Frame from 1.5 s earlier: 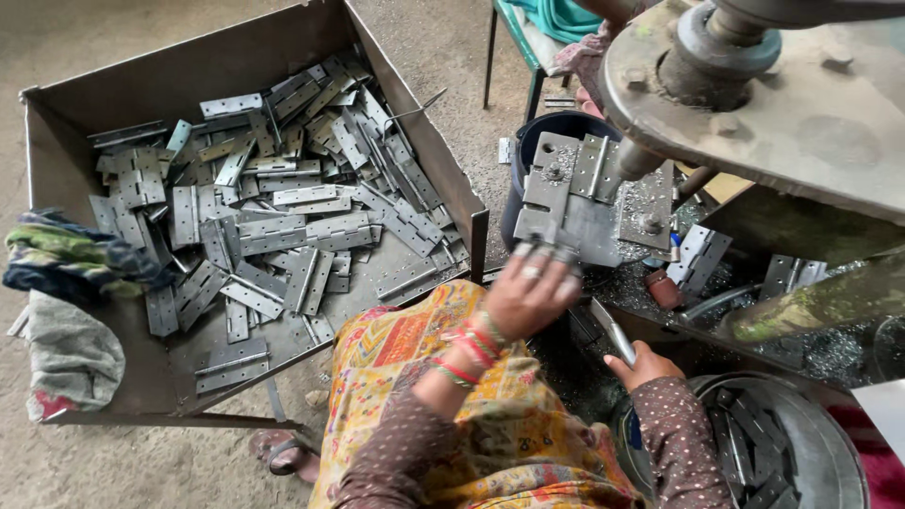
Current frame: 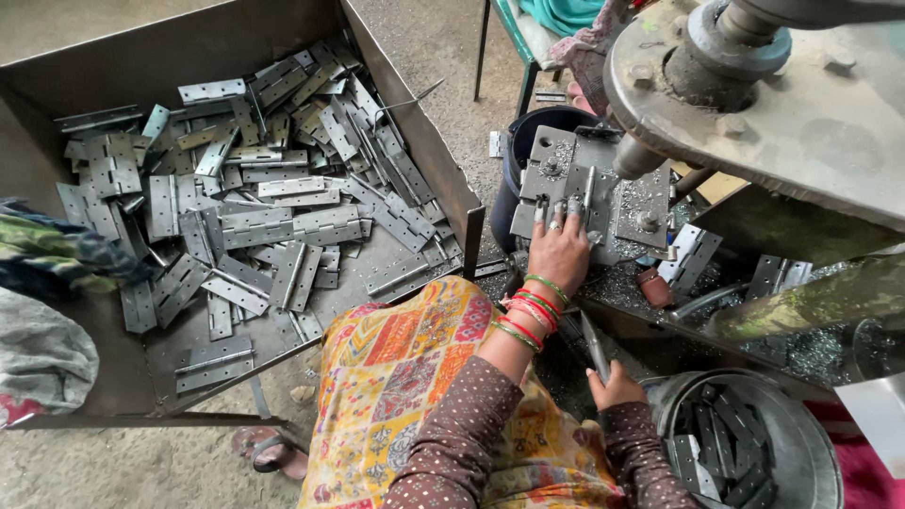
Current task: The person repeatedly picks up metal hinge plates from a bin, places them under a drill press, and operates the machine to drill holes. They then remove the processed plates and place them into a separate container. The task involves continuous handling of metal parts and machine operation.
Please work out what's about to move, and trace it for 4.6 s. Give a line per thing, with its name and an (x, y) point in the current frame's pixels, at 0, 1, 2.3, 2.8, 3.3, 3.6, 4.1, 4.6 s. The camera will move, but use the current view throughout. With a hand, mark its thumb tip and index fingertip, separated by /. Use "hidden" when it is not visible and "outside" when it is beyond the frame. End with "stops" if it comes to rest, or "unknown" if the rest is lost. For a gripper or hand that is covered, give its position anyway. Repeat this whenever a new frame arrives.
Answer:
metal machine lever handle: (595, 346) (609, 334) (609, 329) (611, 324) (594, 347) (608, 328) (609, 344) (599, 345)
steel hinge plate: (588, 198) (597, 170) (558, 225) (594, 223) (592, 217) (589, 196) (596, 208) (599, 183)
left hand: (581, 237)/(575, 229) (583, 214)/(582, 211) (593, 249)/(589, 229) (602, 257)/(583, 233) (585, 262)/(578, 242) (582, 236)/(577, 223) (584, 250)/(581, 234) (582, 238)/(582, 226)
right hand: (590, 368)/(611, 364) (601, 365)/(629, 362) (627, 342)/(651, 331) (626, 345)/(642, 335) (583, 371)/(607, 361) (598, 361)/(623, 357) (600, 368)/(621, 366) (587, 369)/(606, 369)

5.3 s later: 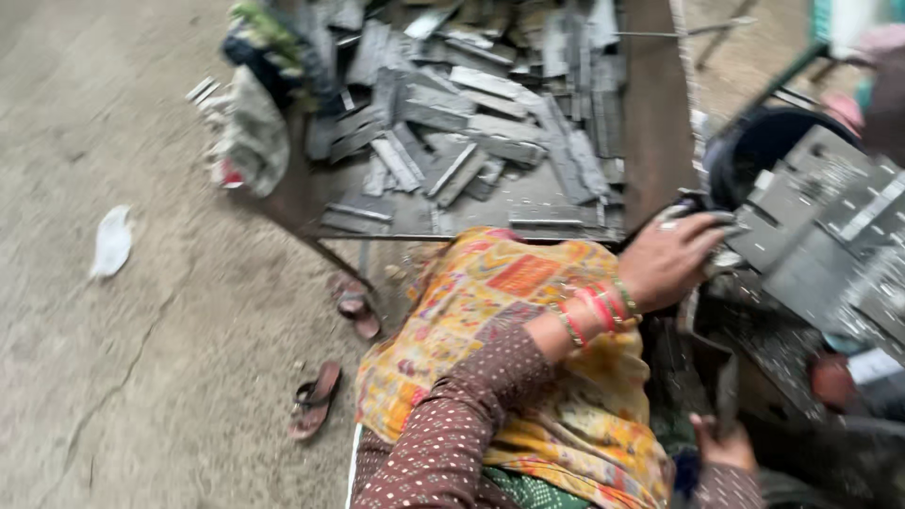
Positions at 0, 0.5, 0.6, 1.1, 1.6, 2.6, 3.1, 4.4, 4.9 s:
metal machine lever handle: (727, 396) (767, 414) (773, 413) (768, 408) (720, 372) (681, 378) (688, 369) (679, 372) (732, 360)
steel hinge plate: (870, 209) (870, 209) (870, 209) (870, 209) (870, 209) (851, 184) (859, 166) hidden hidden
steel hinge plate: (455, 173) (444, 169) (445, 165) (449, 158) (728, 178) (804, 251) (812, 222) (845, 194) (810, 267)
left hand: (690, 259)/(709, 230) (449, 194)/(440, 174) (452, 195)/(440, 170) (473, 200)/(443, 164) (679, 242)/(674, 176) (758, 283)/(757, 261) (759, 261)/(751, 255) (767, 231)/(771, 227) (742, 306)/(749, 289)
right hand: (693, 410)/(712, 423) (727, 416)/(744, 431) (730, 417)/(744, 431) (724, 412)/(742, 422) (700, 391)/(727, 404) (664, 395)/(688, 401) (671, 385)/(693, 396) (660, 387)/(678, 401) (746, 378)/(779, 384)

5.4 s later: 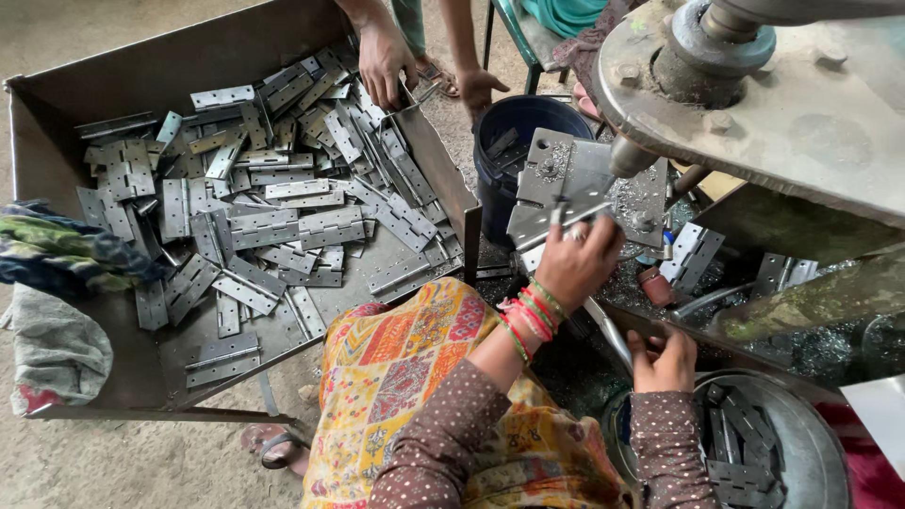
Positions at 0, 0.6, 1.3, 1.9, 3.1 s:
steel hinge plate: (560, 222) (584, 224) (582, 204) (586, 200) (587, 184)
left hand: (606, 257)/(604, 245) (587, 253)/(574, 242) (576, 248)/(571, 239) (580, 245)/(574, 242) (486, 321)/(495, 296)
right hand: (630, 333)/(657, 326) (626, 341)/(647, 330) (598, 362)/(629, 358) (596, 367)/(619, 366) (599, 367)/(628, 355)

